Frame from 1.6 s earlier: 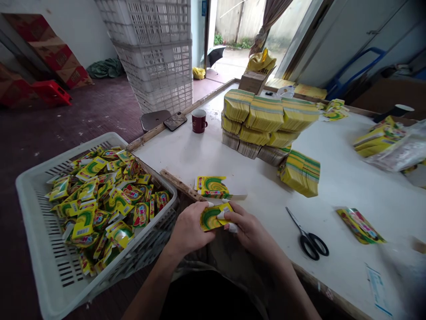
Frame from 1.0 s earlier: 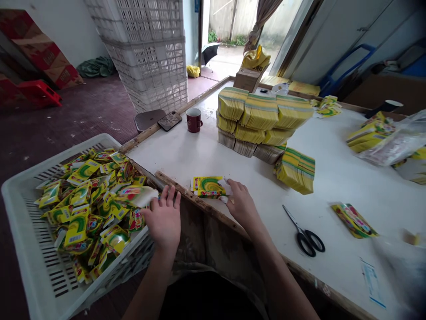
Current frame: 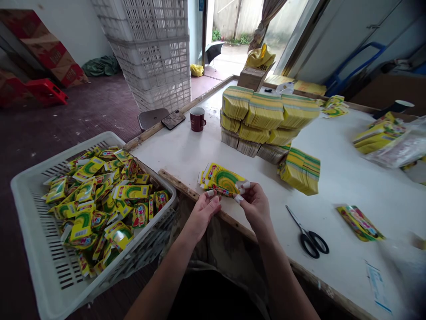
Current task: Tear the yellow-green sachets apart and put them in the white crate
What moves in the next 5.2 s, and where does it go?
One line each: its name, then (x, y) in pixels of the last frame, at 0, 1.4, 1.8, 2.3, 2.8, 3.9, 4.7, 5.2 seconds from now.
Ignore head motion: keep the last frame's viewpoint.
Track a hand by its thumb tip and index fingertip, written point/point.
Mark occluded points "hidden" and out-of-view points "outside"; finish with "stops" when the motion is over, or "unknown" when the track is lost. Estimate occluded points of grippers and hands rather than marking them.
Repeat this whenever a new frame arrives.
yellow-green sachet: (226, 180) (206, 205) (217, 194) (214, 217) (222, 221) (216, 215) stops
left hand: (219, 196)/(219, 192) (199, 214)/(201, 195) (192, 201)/(184, 184) (226, 227)/(213, 201) (229, 234)/(222, 203) (213, 227)/(216, 203) (216, 231)/(216, 203) (217, 226)/(214, 205)
right hand: (234, 194)/(243, 188) (213, 218)/(215, 206) (239, 204)/(226, 198) (229, 212)/(242, 185) (226, 208)/(217, 197) (211, 232)/(207, 215) (216, 229)/(210, 220) (223, 222)/(215, 214)

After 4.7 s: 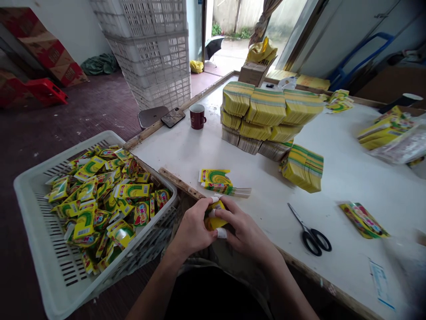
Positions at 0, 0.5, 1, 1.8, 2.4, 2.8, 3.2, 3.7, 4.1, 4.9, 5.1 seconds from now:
yellow-green sachet: (216, 216) (216, 214) (218, 214) (155, 187) hidden hidden hidden hidden hidden hidden hidden
yellow-green sachet: (215, 178) (215, 178) (215, 178) (215, 178) (215, 179) (216, 177) (219, 177) (224, 178) (199, 204) (190, 207) (192, 207)
left hand: (217, 229)/(217, 201) (217, 224)/(215, 203) (212, 225)/(216, 204) (175, 191)/(151, 182) (197, 199)/(189, 188) (201, 201)/(199, 193) (212, 203)/(210, 195) (221, 201)/(218, 194) (193, 199)/(209, 189) (180, 201)/(202, 191) (183, 201)/(202, 195)
right hand: (217, 227)/(210, 219) (224, 220)/(215, 212) (219, 226)/(215, 207) (239, 196)/(239, 189) (235, 190)/(228, 177) (235, 190)/(227, 175) (233, 188)/(234, 176) (237, 187)/(242, 181) (211, 219)/(219, 212) (202, 235)/(207, 204) (211, 227)/(211, 204)

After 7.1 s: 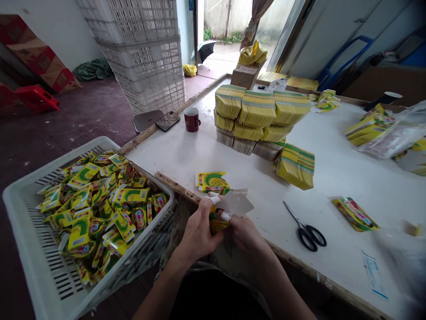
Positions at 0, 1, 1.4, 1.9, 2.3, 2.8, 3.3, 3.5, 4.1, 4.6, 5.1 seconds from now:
yellow-green sachet: (220, 219) (206, 214) (203, 216) (204, 214) (148, 193) (210, 216) (119, 193) stops
yellow-green sachet: (212, 180) (212, 180) (212, 180) (212, 180) (212, 180) (212, 180) (212, 180) (211, 181) (214, 179) (210, 179) (216, 164)
left hand: (222, 229)/(218, 201) (209, 227)/(207, 205) (204, 229)/(204, 208) (204, 227)/(204, 206) (158, 198)/(142, 191) (213, 232)/(209, 207) (171, 197)/(157, 187) (189, 203)/(184, 194) (215, 216)/(213, 205) (228, 212)/(228, 199) (217, 197)/(216, 191)
right hand: (217, 211)/(212, 194) (216, 225)/(207, 214) (211, 225)/(205, 219) (207, 223)/(210, 201) (221, 206)/(224, 189) (216, 208)/(211, 194) (228, 188)/(221, 179) (231, 190)/(220, 182) (229, 186)/(231, 179) (230, 185)/(222, 181) (231, 173)/(234, 169)

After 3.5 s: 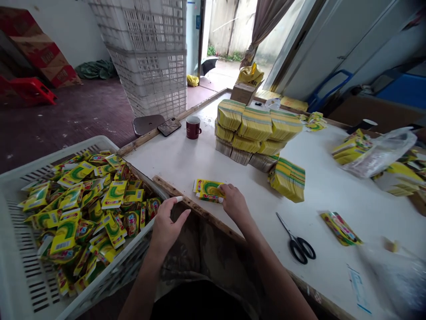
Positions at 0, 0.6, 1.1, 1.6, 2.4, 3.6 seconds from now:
yellow-green sachet: (210, 188) (214, 187) (211, 186) (218, 173) (210, 186) (210, 186)
left hand: (187, 210)/(182, 200) (212, 224)/(210, 213) (224, 220)/(225, 208) (214, 205)/(213, 199) (193, 192)/(192, 195) (180, 185)/(178, 179)
right hand: (227, 199)/(218, 190) (226, 195)/(229, 188) (227, 193)/(220, 189) (230, 182)/(232, 179) (223, 194)/(218, 189) (216, 191)/(219, 188)

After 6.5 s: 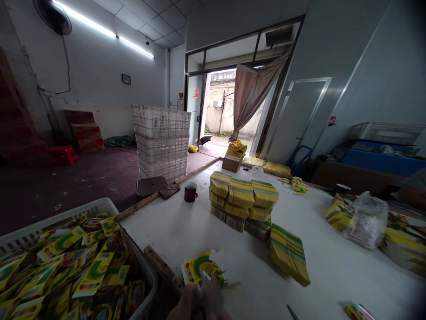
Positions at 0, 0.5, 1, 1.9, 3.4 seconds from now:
yellow-green sachet: hidden hidden (187, 282) (110, 311) (110, 311)
yellow-green sachet: (202, 268) (202, 268) (202, 268) (203, 259) (212, 259)

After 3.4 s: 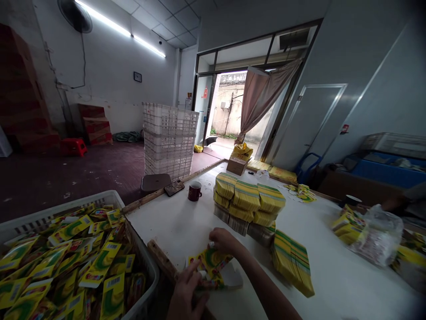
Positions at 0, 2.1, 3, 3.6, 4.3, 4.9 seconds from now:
yellow-green sachet: (214, 259) (198, 280) (219, 294) (204, 297) (127, 254) (69, 305)
left hand: (206, 295)/(204, 278) (193, 274)/(195, 269) (221, 318)/(216, 291) (208, 311)/(203, 282) (129, 265)/(146, 254) (178, 274)/(181, 270)
right hand: (207, 238)/(206, 234) (209, 301)/(203, 290) unknown

